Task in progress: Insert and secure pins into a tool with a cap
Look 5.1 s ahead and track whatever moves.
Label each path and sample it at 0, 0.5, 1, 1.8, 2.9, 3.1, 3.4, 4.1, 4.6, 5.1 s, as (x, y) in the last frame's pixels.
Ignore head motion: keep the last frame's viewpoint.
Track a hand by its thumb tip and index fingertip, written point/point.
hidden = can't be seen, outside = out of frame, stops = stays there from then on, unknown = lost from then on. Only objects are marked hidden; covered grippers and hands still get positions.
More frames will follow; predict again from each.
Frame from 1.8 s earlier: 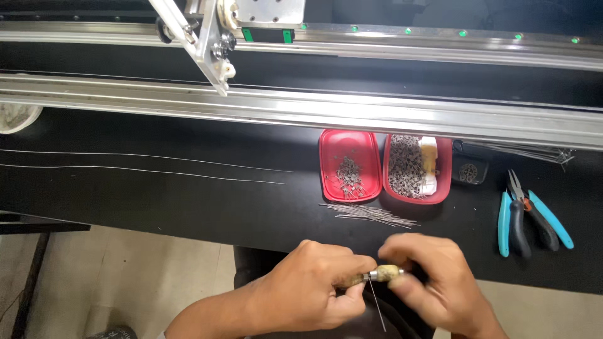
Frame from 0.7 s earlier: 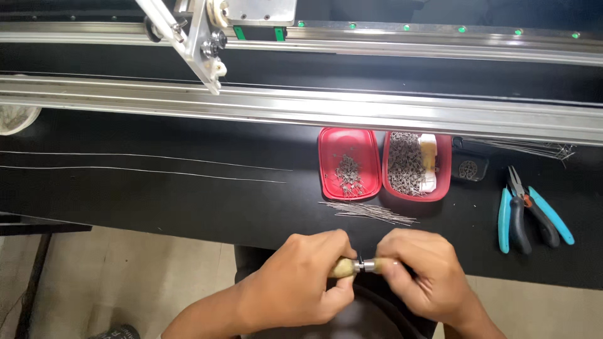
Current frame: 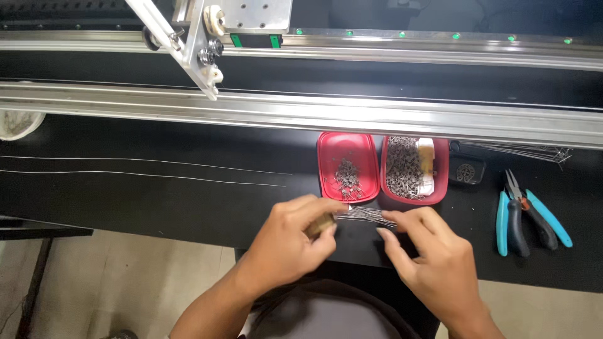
wooden-handled tool with metal rod: (321, 225) (330, 251) (343, 272) (334, 270) (352, 282) (347, 278) (350, 278) (350, 282) (356, 282) (321, 227)
wooden cap with metal collar: (409, 249) (409, 256) (409, 262) hidden (381, 279) (383, 272) (384, 276) (381, 280) (383, 276) hidden
thin metal pin: hidden hidden (390, 230) (353, 273) (367, 280) (366, 274) (373, 295) (371, 294) (373, 285) hidden
left hand: (330, 233)/(345, 216) (336, 257)/(333, 241) (353, 287)/(352, 266) (342, 281)/(347, 267) (352, 292)/(366, 259) (346, 287)/(366, 269) (348, 294)/(361, 234) (347, 298)/(362, 265) (347, 286)/(346, 280) (325, 237)/(346, 218)
right hand: (389, 231)/(385, 218) (386, 220)/(386, 215) (372, 261)/(376, 268) (400, 263)/(382, 253) (385, 271)/(389, 280) (388, 284)/(383, 257) (390, 271)/(392, 276) (387, 276)/(389, 278) (395, 266)/(396, 287) (395, 232)/(386, 217)

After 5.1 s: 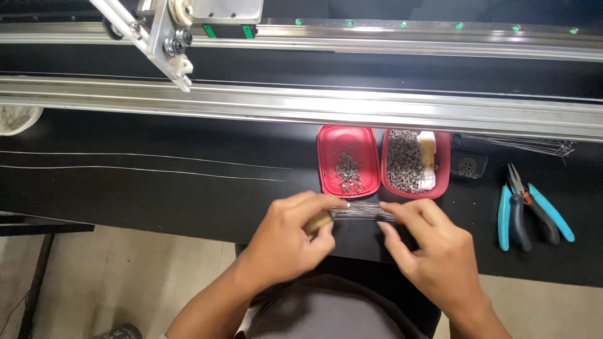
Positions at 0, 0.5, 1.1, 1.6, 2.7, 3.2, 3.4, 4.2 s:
wooden-handled tool with metal rod: (319, 221) (327, 238) (338, 263) (351, 276) (348, 275) (348, 276) (347, 277) (343, 268)
wooden cap with metal collar: hidden hidden (410, 255) (394, 257) (384, 274) (384, 271) (381, 271) (405, 262)
thin metal pin: hidden hidden (401, 230) (370, 241) (365, 254) (366, 272) (368, 289) (361, 272)
left hand: (324, 231)/(345, 211) (331, 246)/(327, 234) (350, 274)/(345, 255) (355, 286)/(360, 256) (353, 289)/(359, 255) (347, 285)/(350, 281) (347, 286)/(359, 267) (345, 274)/(346, 259)
right hand: (394, 226)/(386, 211) (388, 211)/(387, 208) (377, 252)/(380, 256) (364, 256)/(373, 267) (384, 272)/(376, 267) (382, 275)/(384, 259) (394, 274)/(387, 282) (398, 271)/(398, 260)

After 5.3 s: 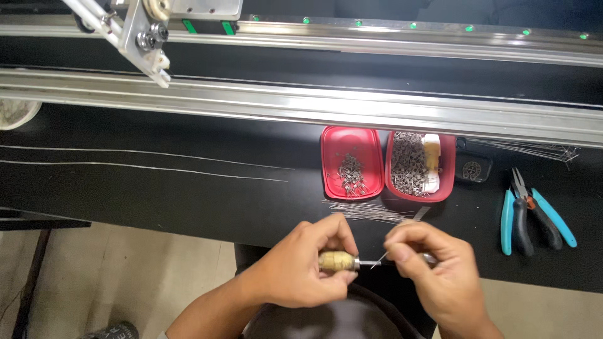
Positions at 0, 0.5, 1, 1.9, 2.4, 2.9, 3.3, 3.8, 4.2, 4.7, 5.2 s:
wooden-handled tool with metal rod: (339, 261) (351, 274) (339, 271) (353, 279) (351, 276) (355, 272) (328, 229) (325, 246) (345, 269) (349, 275) (345, 290)
wooden cap with metal collar: (427, 259) (402, 257) (412, 269) (385, 278) (388, 274) (383, 266) (394, 264) (408, 261) (419, 259) (414, 252) (436, 226)
thin metal pin: (392, 246) (369, 238) (361, 276) (370, 298) (369, 274) (372, 274) hidden hidden hidden hidden hidden
thin metal pin: hidden hidden hidden hidden hidden hidden hidden hidden (385, 249) (374, 263) (366, 290)
left hand: (346, 273)/(347, 254) (354, 287)/(356, 262) (347, 285)/(352, 273) (354, 290)/(361, 263) (352, 288)/(362, 280) (353, 277)/(348, 267) (332, 243)/(347, 223) (330, 250)/(327, 236) (351, 281)/(351, 263) (359, 292)/(357, 271) (349, 299)/(363, 288)
right hand: (398, 241)/(393, 245) (368, 252)/(371, 261) (410, 277)/(402, 265) (388, 275)/(388, 270) (383, 277)/(383, 269) (395, 260)/(395, 277) (416, 235)/(402, 228) (379, 214)/(377, 211) (390, 248)/(389, 256) (380, 245)/(383, 254) (400, 220)/(400, 229)

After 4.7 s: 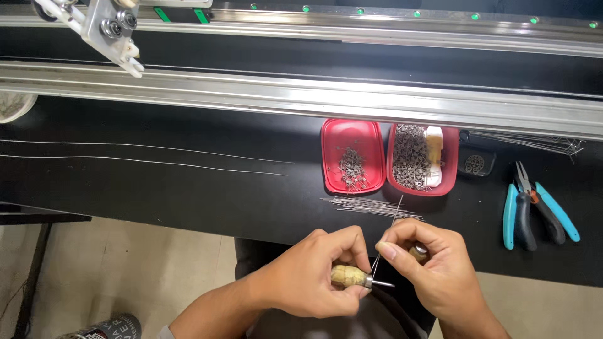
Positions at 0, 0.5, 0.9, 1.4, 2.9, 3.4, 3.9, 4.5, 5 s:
wooden-handled tool with metal rod: (351, 277) (347, 293) (331, 268) (338, 271) (346, 268) (324, 234) (317, 226) (340, 266) (345, 270)
wooden cap with metal collar: (417, 251) (442, 226) (435, 223) (376, 272) (383, 264) hidden hidden (402, 261) (395, 261)
thin metal pin: (376, 263) (369, 294) (351, 270) (359, 282) (362, 257) (342, 228) hidden hidden hidden
left hand: (361, 294)/(360, 272) (352, 303)/(366, 292) (337, 281)/(344, 267) (345, 286)/(352, 275) (348, 280)/(351, 271) (332, 244)/(340, 225) (324, 231)/(323, 212) (354, 283)/(349, 259) (353, 284)/(347, 259)
right hand: (383, 245)/(386, 254) (404, 219)/(404, 228) (412, 230)/(411, 211) (384, 278)/(371, 267) (380, 269)/(380, 251) (419, 232)/(407, 223) (388, 212)/(387, 206) (367, 255)/(366, 262) (363, 261)/(366, 268)

